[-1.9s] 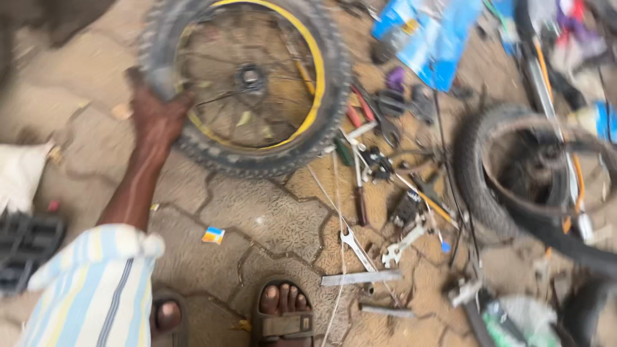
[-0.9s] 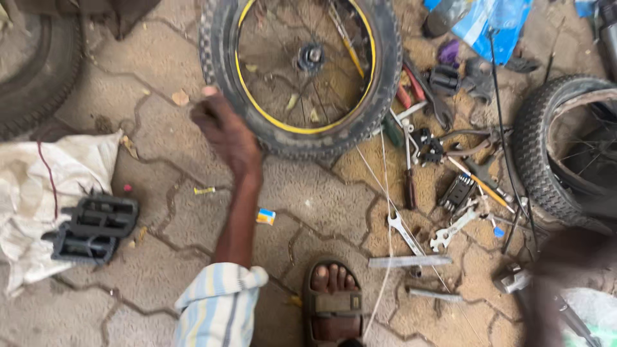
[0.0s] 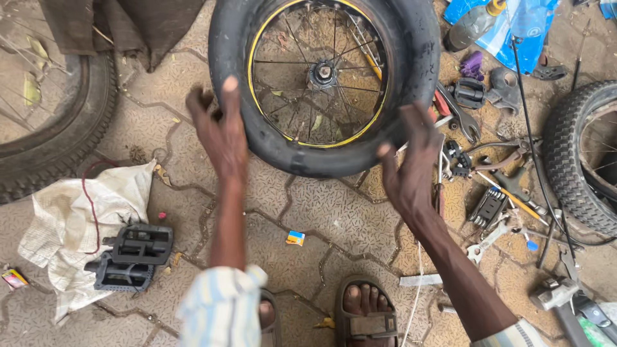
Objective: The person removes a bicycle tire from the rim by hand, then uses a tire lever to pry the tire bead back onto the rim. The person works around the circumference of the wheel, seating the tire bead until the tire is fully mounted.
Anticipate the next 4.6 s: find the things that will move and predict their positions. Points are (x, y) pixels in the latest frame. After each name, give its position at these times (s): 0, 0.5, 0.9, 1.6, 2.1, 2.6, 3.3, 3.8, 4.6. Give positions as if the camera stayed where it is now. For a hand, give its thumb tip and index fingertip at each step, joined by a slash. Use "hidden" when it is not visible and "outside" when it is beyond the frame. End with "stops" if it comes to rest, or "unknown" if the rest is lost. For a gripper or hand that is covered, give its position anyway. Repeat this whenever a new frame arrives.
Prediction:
small bicycle wheel with yellow rim and knobby tire: (323, 73) (332, 71) (336, 69) (330, 71) (330, 72) (329, 72) (331, 71) (331, 68) (327, 66)
black rubber inner tube: (324, 66) (336, 55) (331, 41) (331, 50) (332, 49) (330, 48) (333, 52) (329, 51) (309, 48)
small metal valve fitting: hidden hidden (323, 127) (313, 126) (310, 125) (315, 125) hidden hidden (351, 213)
left hand: (233, 88)/(208, 89) (274, 101)/(238, 98) (267, 81)/(228, 60) (266, 85)/(219, 68) (264, 90)/(219, 73) (264, 91)/(222, 75) (267, 92)/(223, 74) (271, 100)/(228, 90) (291, 117)/(311, 111)
right hand: (381, 139)/(407, 104) (405, 86)/(430, 73) (327, 123)/(337, 124) (308, 120)/(308, 122) (310, 121)/(310, 122) (314, 128)/(304, 122) (341, 75)/(340, 82) (341, 206)/(350, 199) (354, 134)/(333, 114)

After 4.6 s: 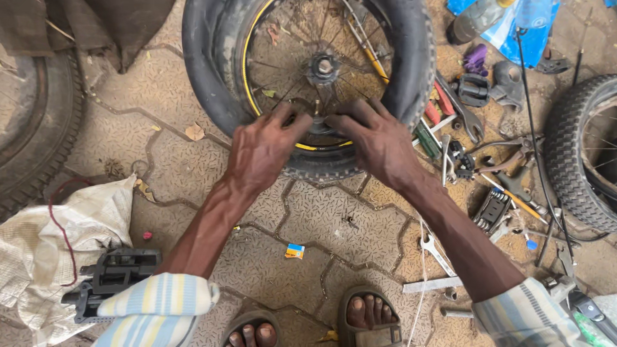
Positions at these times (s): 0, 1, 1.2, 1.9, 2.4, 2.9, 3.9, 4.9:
small bicycle wheel with yellow rim and knobby tire: (324, 67) (324, 75) (332, 78) (328, 77) (333, 85) (336, 87) (351, 88) (346, 95)
black rubber inner tube: (303, 46) (299, 46) (303, 55) (304, 53) (311, 62) (315, 68) (333, 75) (321, 68)
left hand: (284, 123)/(306, 116) (294, 136)/(315, 131) (303, 156)/(318, 148) (307, 177)/(313, 145) (307, 178)/(321, 153) (327, 197)/(334, 157) (328, 194)/(334, 140) (320, 203)/(332, 154)
right hand: (354, 141)/(332, 120) (360, 150)/(342, 127) (360, 152)/(344, 134) (358, 178)/(347, 139) (354, 191)/(349, 162) (351, 199)/(346, 167) (345, 188)/(346, 178) (348, 191)/(349, 189)

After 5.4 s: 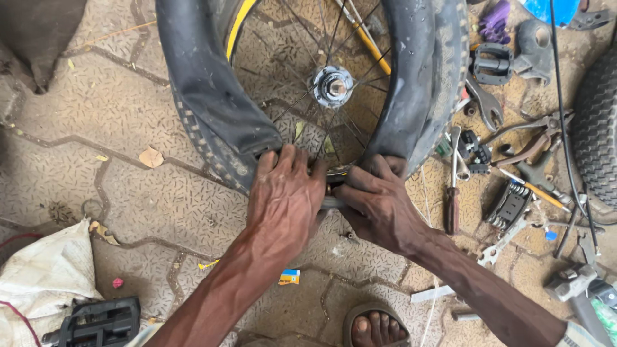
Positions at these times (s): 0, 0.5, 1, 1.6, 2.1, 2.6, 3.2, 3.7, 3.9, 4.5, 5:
black rubber inner tube: (297, 58) (305, 59) (299, 56) (303, 57) (303, 58) (296, 61) (300, 62) (300, 61) (303, 61) (309, 68) (301, 64)
left hand: (319, 210)/(319, 162) (321, 226)/(324, 160) (309, 219)/(313, 169) (312, 220)/(313, 168) (319, 225)/(318, 163) (321, 226)/(320, 171) (318, 224)/(319, 173) (316, 213)/(320, 180) (315, 223)/(318, 178) (317, 218)/(320, 178) (309, 227)/(320, 170)

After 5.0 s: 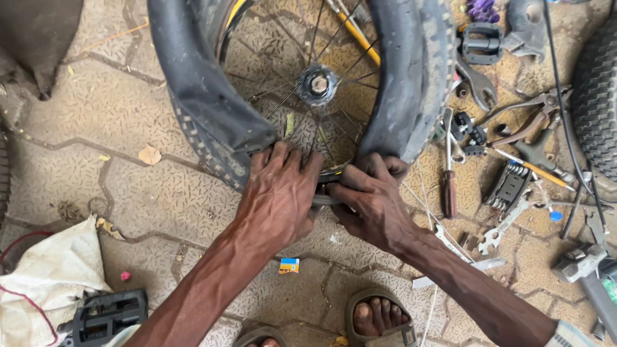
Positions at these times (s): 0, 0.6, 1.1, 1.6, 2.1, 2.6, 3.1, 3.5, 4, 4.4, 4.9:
small bicycle wheel with yellow rim and knobby tire: (316, 86) (310, 87) (317, 85) (314, 102) (318, 108) (308, 107) (316, 106) (321, 110) (320, 103) (317, 97) (315, 94)
black rubber inner tube: (286, 56) (276, 59) (281, 60) (264, 70) (270, 77) (262, 82) (272, 77) (269, 78) (276, 73) (277, 70) (274, 66)
left hand: (304, 216)/(312, 159) (304, 210)/(303, 168) (306, 202)/(310, 170) (313, 212)/(315, 182) (313, 217)/(312, 169) (307, 225)/(306, 177) (305, 227)/(309, 175) (308, 228)/(311, 178) (311, 223)/(311, 178) (309, 216)/(312, 181) (306, 206)/(311, 171)
right hand: (339, 210)/(334, 197) (339, 211)/(332, 196) (334, 208)/(339, 192) (338, 218)/(332, 205) (342, 221)/(332, 205) (341, 222)/(331, 208) (341, 221)/(329, 200) (344, 225)/(333, 200) (340, 223)/(334, 202) (339, 217)/(335, 200) (404, 168)/(398, 141)

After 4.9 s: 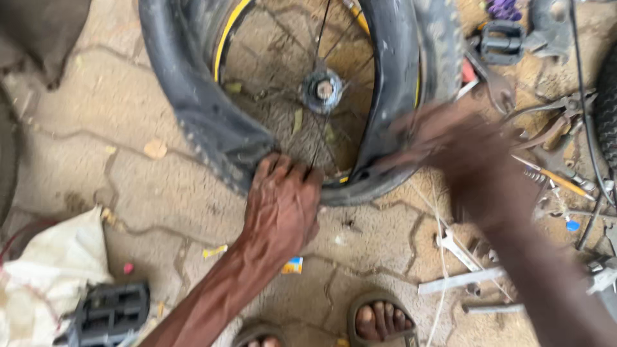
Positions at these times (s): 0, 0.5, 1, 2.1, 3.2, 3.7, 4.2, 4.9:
small bicycle wheel with yellow rim and knobby tire: (322, 91) (322, 85) (319, 79) (295, 32) (305, 67) (307, 71) (303, 63) (282, 74)
black rubber inner tube: (281, 60) (283, 58) (283, 59) (261, 2) (284, 75) (284, 82) (278, 70) (138, 86)
left hand: (309, 205)/(316, 169) (312, 203)/(314, 160) (309, 196)/(307, 165) (309, 151)/(313, 125) (291, 166)/(290, 148) (293, 175)/(289, 144) (300, 180)/(303, 131) (335, 122)/(336, 61)
right hand: (412, 171)/(408, 143) (339, 208)/(347, 165) (343, 196)/(345, 158) (367, 114)/(373, 104) (327, 134)/(317, 139) (330, 141)/(315, 142) (367, 167)/(367, 164) (334, 152)/(325, 142)

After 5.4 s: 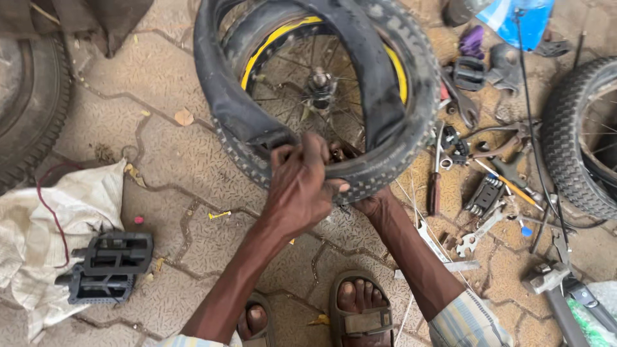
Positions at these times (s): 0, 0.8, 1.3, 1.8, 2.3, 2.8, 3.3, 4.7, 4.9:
black rubber inner tube: (297, 67) (296, 78) (296, 82) (297, 83) (297, 83) (296, 85) (296, 85) (296, 79) (297, 76)
left hand: (331, 184)/(323, 147) (316, 198)/(320, 169) (331, 197)/(320, 170) (328, 198)/(321, 170) (332, 198)/(322, 169) (328, 199)/(321, 168) (334, 199)/(322, 166) (316, 188)/(321, 168) (317, 181)/(322, 169)
right hand: (350, 154)/(335, 148) (343, 166)/(339, 167) (344, 163)/(337, 166) (341, 164)/(338, 168) (342, 160)/(336, 165) (341, 163)/(336, 166) (342, 159)/(338, 165) (372, 156)/(350, 151) (367, 153)/(342, 152)

